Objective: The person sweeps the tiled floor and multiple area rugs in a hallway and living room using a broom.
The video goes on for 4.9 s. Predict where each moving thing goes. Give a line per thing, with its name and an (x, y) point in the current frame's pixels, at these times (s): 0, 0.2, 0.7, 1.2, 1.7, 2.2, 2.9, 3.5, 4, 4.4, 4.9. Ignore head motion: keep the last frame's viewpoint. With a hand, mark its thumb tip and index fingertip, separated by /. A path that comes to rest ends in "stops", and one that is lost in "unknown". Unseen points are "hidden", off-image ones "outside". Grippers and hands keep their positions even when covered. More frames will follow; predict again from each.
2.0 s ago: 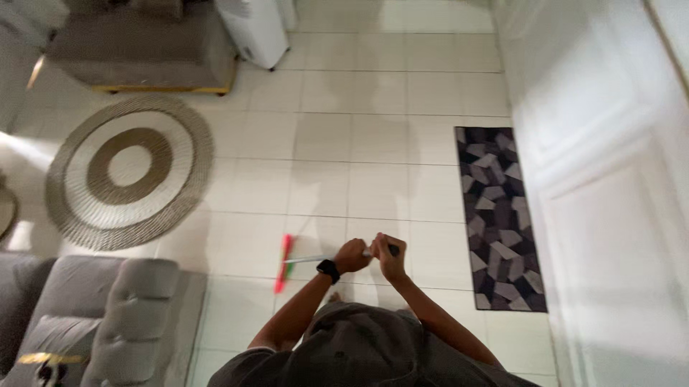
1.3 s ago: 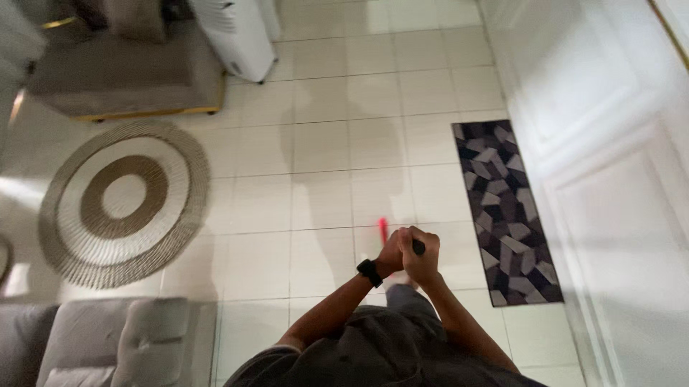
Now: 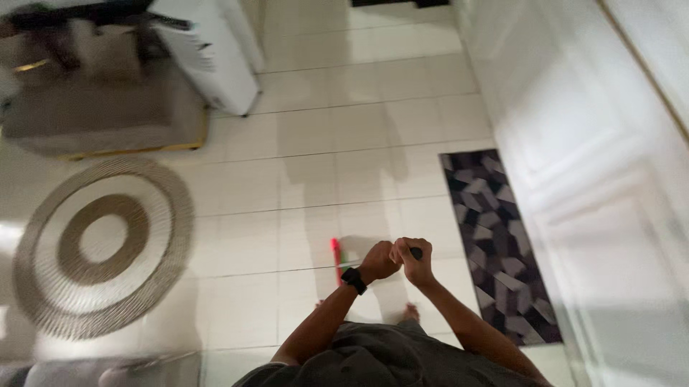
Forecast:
broom with red and green head: (344, 263) (306, 267) (260, 256) (364, 278) (421, 278) (522, 198) (453, 186) (273, 217) (298, 227) (336, 211) (428, 157)
left hand: (400, 257)/(391, 259) (362, 255)/(356, 255) (323, 252)/(318, 258) (387, 269)/(390, 257) (479, 259)/(485, 250) (496, 213)/(505, 215) (451, 209)/(449, 210) (342, 218)/(337, 217) (355, 214)/(349, 218) (383, 207)/(379, 209) (443, 174)/(439, 174)
right hand: (400, 238)/(404, 259) (365, 237)/(365, 257) (327, 238)/(329, 253) (357, 258)/(374, 267) (482, 220)/(485, 232) (510, 183)/(501, 201) (420, 190)/(426, 199) (344, 202)/(347, 214) (348, 182)/(349, 201) (357, 181)/(367, 198) (407, 148)/(419, 163)

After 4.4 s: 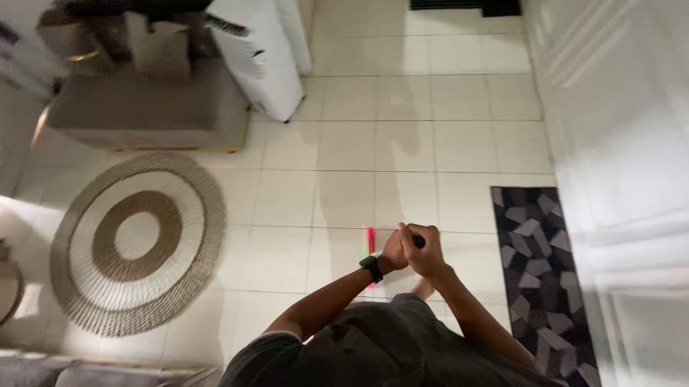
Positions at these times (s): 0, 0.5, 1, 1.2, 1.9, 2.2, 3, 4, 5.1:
broom with red and green head: (371, 248) (477, 199) (543, 181) (493, 214) (315, 201) (246, 174) (231, 145) (152, 60) (20, 45)
left hand: (419, 244)/(415, 244) (488, 213)/(483, 212) (517, 187)/(520, 193) (501, 195)/(497, 193) (376, 213)/(368, 209) (297, 183)/(294, 187) (280, 136)/(279, 143) (202, 71)/(199, 78) (52, 39)/(55, 44)
right hand: (400, 226)/(409, 246) (459, 195)/(470, 213) (478, 170)/(491, 181) (475, 167)/(483, 181) (358, 198)/(359, 203) (287, 189)/(295, 192) (263, 132)/(274, 132) (162, 54)/(176, 56) outside

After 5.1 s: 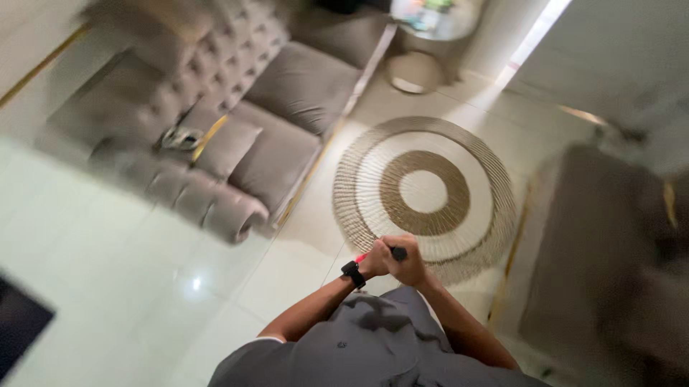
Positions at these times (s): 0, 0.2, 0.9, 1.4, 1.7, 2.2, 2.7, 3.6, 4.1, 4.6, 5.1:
broom with red and green head: (363, 259) (350, 213) (250, 222) (219, 246) (242, 261) (254, 289) (212, 360) outside outside outside outside
left hand: (403, 257)/(399, 256) (389, 198)/(386, 198) (276, 186)/(279, 199) (236, 208)/(241, 213) (254, 221)/(259, 225) (248, 242)/(254, 247) (217, 300)/(214, 305) (221, 381)/(234, 383) outside outside outside
right hand: (378, 243)/(389, 254) (361, 185)/(371, 195) (267, 187)/(280, 187) (222, 199)/(236, 194) (268, 223)/(268, 214) (246, 248)/(247, 239) (221, 304)/(221, 293) (239, 381)/(238, 368) outside outside outside

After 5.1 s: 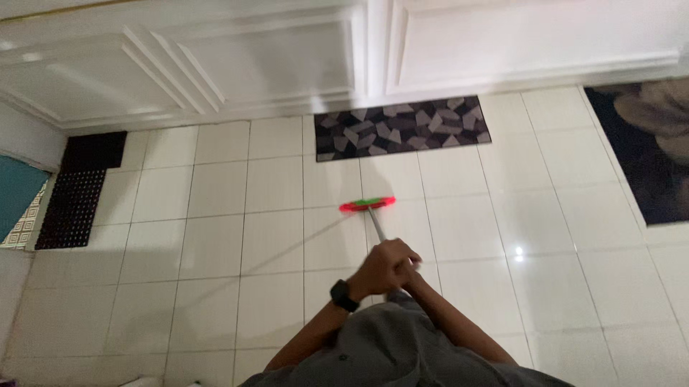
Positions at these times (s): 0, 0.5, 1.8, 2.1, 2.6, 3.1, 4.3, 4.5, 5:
broom with red and green head: (377, 224) (388, 176) (394, 205) (388, 284) (459, 360) (506, 359) (614, 311) (680, 308) outside
left hand: (411, 267)/(413, 263) (423, 206)/(419, 204) (412, 255)/(410, 252) (366, 340)/(371, 334) outside outside (593, 371)/(597, 366) (657, 352)/(658, 351) outside
right hand: (373, 259)/(373, 247) (377, 208)/(371, 205) (393, 226)/(389, 219) (361, 289)/(359, 280) (397, 337)/(395, 322) (456, 341)/(446, 325) (575, 315)/(570, 310) (632, 304)/(629, 301) outside

